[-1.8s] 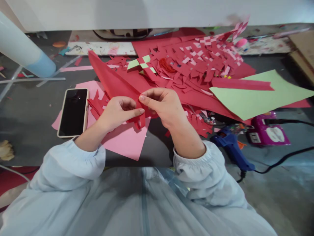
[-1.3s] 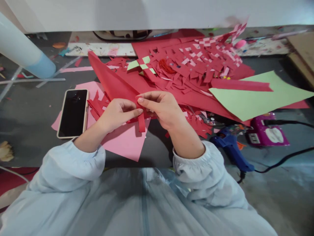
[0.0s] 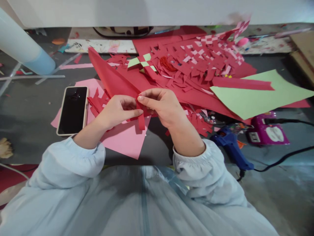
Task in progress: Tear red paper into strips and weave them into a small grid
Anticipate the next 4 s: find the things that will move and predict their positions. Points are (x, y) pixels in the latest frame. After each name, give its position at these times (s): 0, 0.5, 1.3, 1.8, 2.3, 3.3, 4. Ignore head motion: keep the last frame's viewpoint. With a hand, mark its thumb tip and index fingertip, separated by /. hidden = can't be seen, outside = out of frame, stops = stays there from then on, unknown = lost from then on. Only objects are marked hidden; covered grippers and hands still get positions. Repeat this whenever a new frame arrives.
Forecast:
red paper sheet: (119, 79) (119, 79) (120, 80) (122, 80) (123, 81) (124, 82) (115, 89)
red paper strip: (140, 111) (140, 111) (141, 109) (145, 104) (142, 103) (150, 96) (139, 117)
left hand: (144, 114)/(139, 114) (144, 114)/(139, 114) (145, 112)/(135, 117) (145, 114)/(140, 116) (148, 116)/(139, 122) (146, 114)/(138, 121) (142, 119)/(142, 122)
right hand: (134, 100)/(139, 99) (134, 98)/(140, 101) (136, 95)/(140, 99) (145, 84)/(147, 92) (143, 83)/(146, 91) (163, 74)/(159, 83) (140, 97)/(142, 95)

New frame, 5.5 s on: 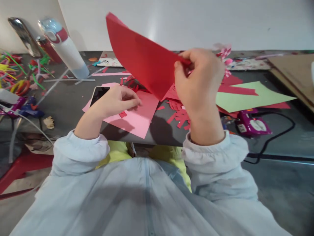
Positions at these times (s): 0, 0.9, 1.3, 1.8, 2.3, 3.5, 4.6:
red paper sheet: (145, 60) (146, 90) (146, 109) (148, 110) (149, 102) (154, 117) (153, 119)
left hand: (140, 104)/(140, 107) (150, 129)/(154, 114) (134, 143)/(136, 136) (136, 140)/(139, 139) (140, 121)/(138, 120) (134, 118)/(136, 115) (139, 153)/(144, 154)
right hand: (177, 67)/(171, 68) (180, 106)/(169, 103) (176, 135)/(168, 130) (158, 139)/(158, 137) (160, 116)/(158, 118) (167, 115)/(162, 115) (154, 149)/(157, 149)

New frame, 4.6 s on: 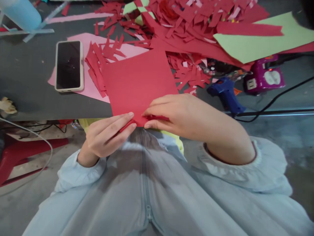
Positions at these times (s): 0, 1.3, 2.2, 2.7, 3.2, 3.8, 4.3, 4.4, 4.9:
red paper sheet: (140, 84) (143, 86) (143, 78) (143, 78) (143, 77) (140, 77) (141, 76) (144, 75) (162, 68)
left hand: (127, 129)/(133, 130) (131, 131)/(131, 130) (134, 110)/(131, 113) (125, 102)/(122, 118) (135, 109)/(132, 111) (127, 115)/(133, 116) (115, 112)/(120, 112) (118, 112)/(122, 111) (141, 111)/(149, 111)
right hand: (144, 123)/(148, 122) (145, 123)/(145, 128) (140, 105)/(143, 112) (140, 103)/(143, 110) (139, 106)/(141, 112) (161, 107)/(161, 111) (189, 101)/(185, 104) (194, 98)/(190, 102) (200, 96)/(182, 106)

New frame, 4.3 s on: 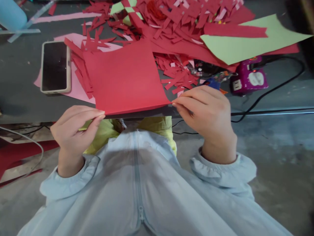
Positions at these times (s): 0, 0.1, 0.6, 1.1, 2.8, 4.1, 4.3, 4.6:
red paper sheet: (125, 79) (128, 78) (141, 72) (157, 93) (105, 97) (112, 91) stops
left hand: (100, 115)/(105, 115) (103, 115)/(106, 115) (124, 115)/(129, 115) (173, 152)/(166, 139) unknown
right hand: (175, 103)/(172, 106) (180, 101)/(177, 104) (183, 98)/(169, 108) (184, 105)/(187, 108) (120, 40)/(127, 48) (117, 56)/(121, 58) stops

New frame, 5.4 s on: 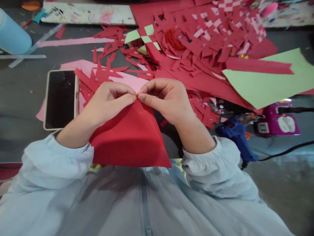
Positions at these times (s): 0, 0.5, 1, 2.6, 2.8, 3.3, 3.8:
left hand: (134, 98)/(135, 103) (138, 102)/(133, 105) (136, 99)/(133, 103) (136, 102)/(123, 105) (135, 102)/(123, 104) (131, 98)/(118, 100) (132, 105)/(109, 105)
right hand: (135, 97)/(139, 98) (133, 102)/(139, 100) (136, 100)/(141, 100) (136, 106)/(143, 102) (135, 104)/(143, 102) (135, 108)/(143, 102) (135, 107)/(142, 104)

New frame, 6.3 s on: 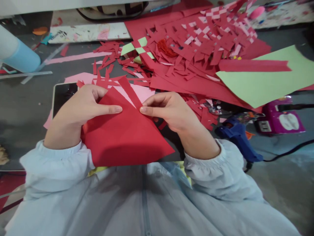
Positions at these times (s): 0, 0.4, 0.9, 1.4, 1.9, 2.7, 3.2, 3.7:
right hand: (136, 116)/(142, 111) (134, 116)/(141, 110) (136, 118)/(144, 112) (138, 122)/(145, 113) (139, 121)/(147, 112) (140, 117)/(145, 111) (140, 122)/(147, 111) (143, 125)/(150, 114)

